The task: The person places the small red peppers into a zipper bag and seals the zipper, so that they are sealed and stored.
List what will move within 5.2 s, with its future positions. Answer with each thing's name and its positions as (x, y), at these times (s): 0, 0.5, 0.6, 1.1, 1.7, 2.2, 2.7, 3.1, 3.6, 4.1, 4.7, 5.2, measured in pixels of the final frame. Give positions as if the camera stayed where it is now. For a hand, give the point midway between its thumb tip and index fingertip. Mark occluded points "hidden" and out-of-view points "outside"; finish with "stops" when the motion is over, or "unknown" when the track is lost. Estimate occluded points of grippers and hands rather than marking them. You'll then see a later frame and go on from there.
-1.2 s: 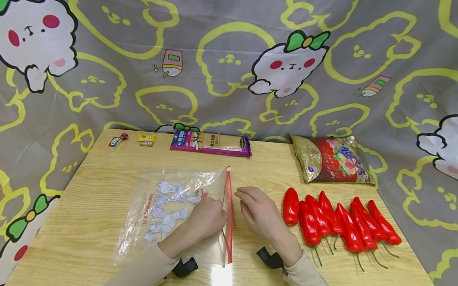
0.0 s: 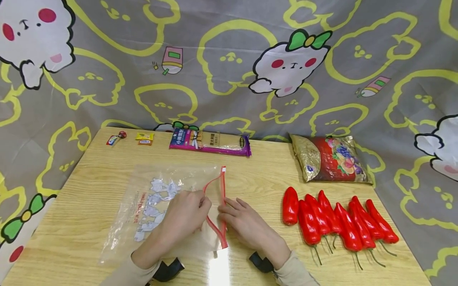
clear zipper bag with red seal: (167, 212) (169, 210) (169, 211) (163, 211) (159, 211) stops
small red pepper: (291, 206) (291, 206) (291, 206) (291, 206) (291, 206) (289, 202) (278, 202) (241, 195) (204, 194) (184, 192) (182, 190) (180, 189)
right hand: (231, 219) (232, 219) (232, 219) (228, 215) (266, 206) (294, 209) (291, 209) (260, 202) (220, 197) (206, 194) (208, 194) (277, 202)

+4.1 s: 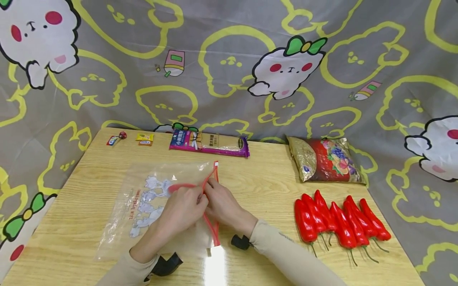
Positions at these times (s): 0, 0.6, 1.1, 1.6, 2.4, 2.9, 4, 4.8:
small red pepper: (305, 221) (305, 221) (305, 221) (301, 219) (223, 208) (205, 205) (174, 201) (174, 201)
right hand: (206, 193) (208, 193) (275, 201) (310, 226) (240, 209) (213, 204) (248, 199) (322, 219)

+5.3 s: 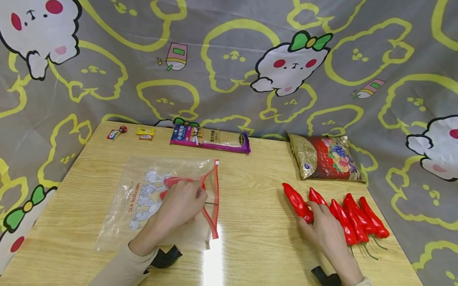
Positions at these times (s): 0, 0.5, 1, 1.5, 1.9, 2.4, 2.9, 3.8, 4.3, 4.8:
small red pepper: (298, 203) (225, 213) (203, 214) (197, 215) (193, 217) stops
small red pepper: (320, 202) (320, 202) (320, 202) (320, 202) (320, 202) (321, 206) (318, 206) (216, 198) (203, 195) (187, 195)
right hand: (306, 210) (242, 214) (213, 211) (206, 211) (243, 201) (331, 205) (329, 212) (235, 196) (220, 197) (217, 198)

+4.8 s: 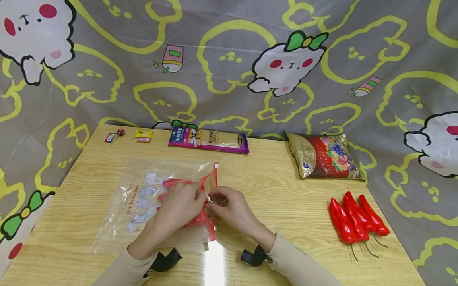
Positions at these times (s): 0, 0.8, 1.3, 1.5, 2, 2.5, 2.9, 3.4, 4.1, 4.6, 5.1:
small red pepper: (342, 222) (339, 219) (336, 216) (334, 216) (285, 197) (226, 188) (208, 187) (197, 186) (191, 185) stops
small red pepper: (355, 219) (355, 219) (355, 219) (355, 219) (355, 219) (355, 219) (355, 219) (355, 219) (355, 219) (348, 209) (348, 214)
right hand: (216, 200) (350, 211) (345, 223) (343, 223) (292, 198) (243, 189) (225, 186) (216, 186) (266, 187) (353, 207) (355, 218)

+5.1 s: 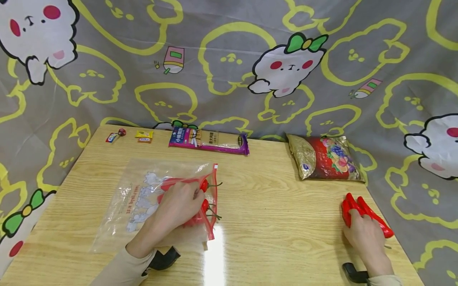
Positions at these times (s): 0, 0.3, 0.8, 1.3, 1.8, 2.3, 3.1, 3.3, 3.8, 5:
small red pepper: (347, 214) (338, 205) (260, 196) (218, 199) (202, 194) (183, 193) hidden hidden hidden hidden
small red pepper: (355, 206) (355, 206) (355, 206) (355, 206) (355, 206) (355, 206) (355, 206) (355, 206) (351, 208) (244, 202)
right hand: (355, 220) (344, 209) (273, 201) (241, 200) (223, 195) (212, 198) (261, 192) (304, 190) (360, 211) (264, 203)

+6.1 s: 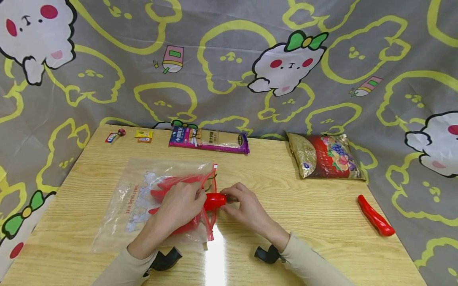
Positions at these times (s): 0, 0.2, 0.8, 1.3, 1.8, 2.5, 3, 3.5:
small red pepper: (210, 201) (203, 203) (185, 204) hidden hidden hidden hidden hidden
small red pepper: (376, 216) (376, 216) (376, 216) (376, 216) (376, 216) (369, 211) (365, 209) (307, 182)
right hand: (229, 200) (223, 204) (216, 208) (236, 201) (321, 188) (375, 217) (373, 213) (314, 183)

